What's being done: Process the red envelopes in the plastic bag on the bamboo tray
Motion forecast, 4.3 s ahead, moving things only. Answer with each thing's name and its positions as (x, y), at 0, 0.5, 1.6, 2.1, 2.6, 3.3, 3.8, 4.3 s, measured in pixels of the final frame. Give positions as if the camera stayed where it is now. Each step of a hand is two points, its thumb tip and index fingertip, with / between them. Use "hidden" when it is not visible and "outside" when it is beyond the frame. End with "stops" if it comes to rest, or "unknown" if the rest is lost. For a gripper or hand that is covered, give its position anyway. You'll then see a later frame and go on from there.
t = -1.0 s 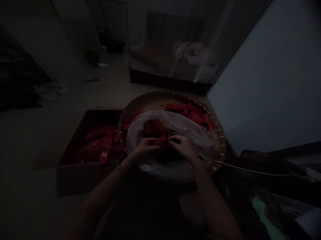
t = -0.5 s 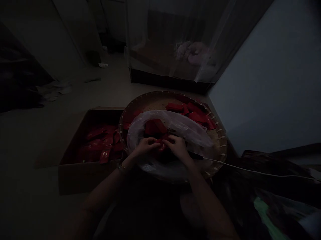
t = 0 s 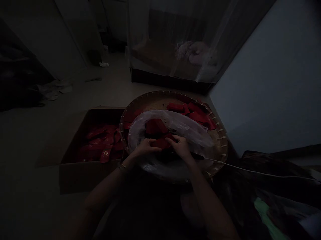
right hand: (166, 138)/(168, 142) (176, 142)/(171, 141) (180, 139)/(179, 138) (175, 140)/(175, 137) (176, 139)/(174, 133) (180, 137)/(179, 135) (169, 144)/(170, 148) (168, 156)/(168, 152)

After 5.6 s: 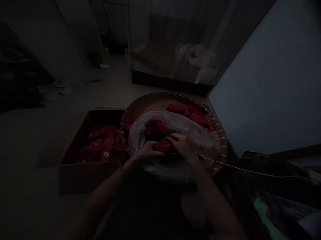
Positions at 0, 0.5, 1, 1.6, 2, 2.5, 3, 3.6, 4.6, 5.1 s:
red foil packet: (164, 146) (164, 140) (166, 140) (174, 150) (173, 148) (172, 148) (170, 145) (170, 144) (170, 145) hidden
black corded heat sealer: (191, 155) (185, 151) (189, 150) (191, 145) (190, 144) (191, 146) (186, 153) (194, 146) (191, 155) (191, 155)
left hand: (164, 156)/(163, 150) (164, 146)/(164, 146) (164, 148)/(165, 145) (173, 159)/(175, 159) (172, 158)/(173, 158) (171, 157)/(172, 157) (169, 154)/(169, 153) (170, 153)/(170, 153) (167, 155)/(167, 156) (156, 140)/(160, 139)
right hand: (166, 137)/(168, 142) (179, 145)/(178, 140) (183, 154)/(183, 145) (182, 145)/(182, 140) (182, 146)/(181, 141) (179, 145)/(179, 139) (178, 160)/(177, 144) (189, 148)/(187, 142) (184, 142)/(180, 139) (179, 129)/(170, 132)

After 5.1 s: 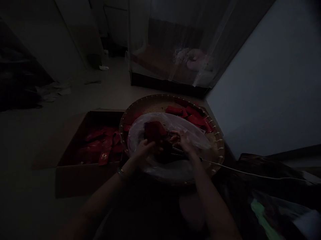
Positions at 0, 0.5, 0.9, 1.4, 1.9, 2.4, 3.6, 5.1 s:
red foil packet: hidden (156, 128) (163, 144) (162, 144) (164, 143) (164, 148) (155, 140) (155, 140)
left hand: (156, 141)/(159, 140) (151, 135)/(153, 134) (160, 146)/(159, 138) (160, 146)/(159, 138) (157, 143)/(157, 140) (163, 154)/(162, 137) (154, 144)/(152, 133) (154, 145)/(154, 134)
right hand: (178, 130)/(170, 133) (165, 133)/(163, 132) (175, 143)/(170, 139) (169, 144)/(166, 138) (167, 146)/(166, 145) (171, 145)/(162, 147) (157, 162)/(151, 153) (158, 164)/(156, 154)

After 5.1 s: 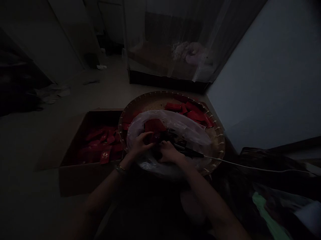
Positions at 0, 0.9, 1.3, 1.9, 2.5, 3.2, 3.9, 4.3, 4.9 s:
left hand: (154, 143)/(152, 132) (155, 144)/(153, 133) (155, 144)/(154, 133) (155, 145)/(154, 135) stops
right hand: (158, 161)/(155, 151) (166, 152)/(160, 149) (164, 154)/(161, 146) (166, 154)/(160, 149) (169, 147)/(166, 144) (178, 128)/(171, 130) (171, 142)/(167, 147) (169, 161)/(168, 150) (170, 153)/(166, 146)

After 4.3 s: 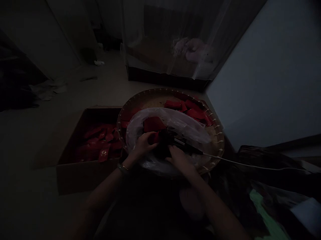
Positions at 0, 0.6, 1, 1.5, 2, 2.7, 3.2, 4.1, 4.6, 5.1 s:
right hand: (168, 159)/(167, 148) (169, 150)/(165, 144) (168, 156)/(162, 150) (166, 152)/(162, 147) (167, 152)/(162, 147) (166, 159)/(157, 148) (159, 158)/(155, 156) (174, 142)/(174, 140) (167, 140)/(165, 136) (168, 136)/(163, 131)

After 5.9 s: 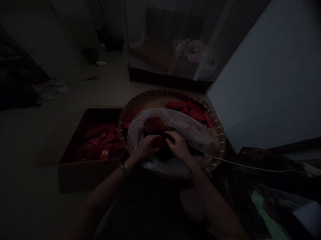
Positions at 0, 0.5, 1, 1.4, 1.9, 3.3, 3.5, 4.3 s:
red foil packet: (159, 141) (159, 141) (166, 145) (165, 145) (166, 141) (168, 148) (166, 150) (165, 142)
left hand: (160, 147)/(161, 137) (160, 148)/(161, 137) (159, 150)/(159, 143) (163, 151)/(164, 149) (163, 145)/(162, 143) (169, 148)/(168, 150) (169, 148)/(166, 152) (167, 148)/(166, 145)
right hand: (167, 139)/(162, 133) (161, 147)/(161, 146) (174, 146)/(173, 147) (169, 148)/(168, 148) (168, 142)/(169, 135) (169, 139)/(170, 142) (168, 140)/(168, 143) unknown

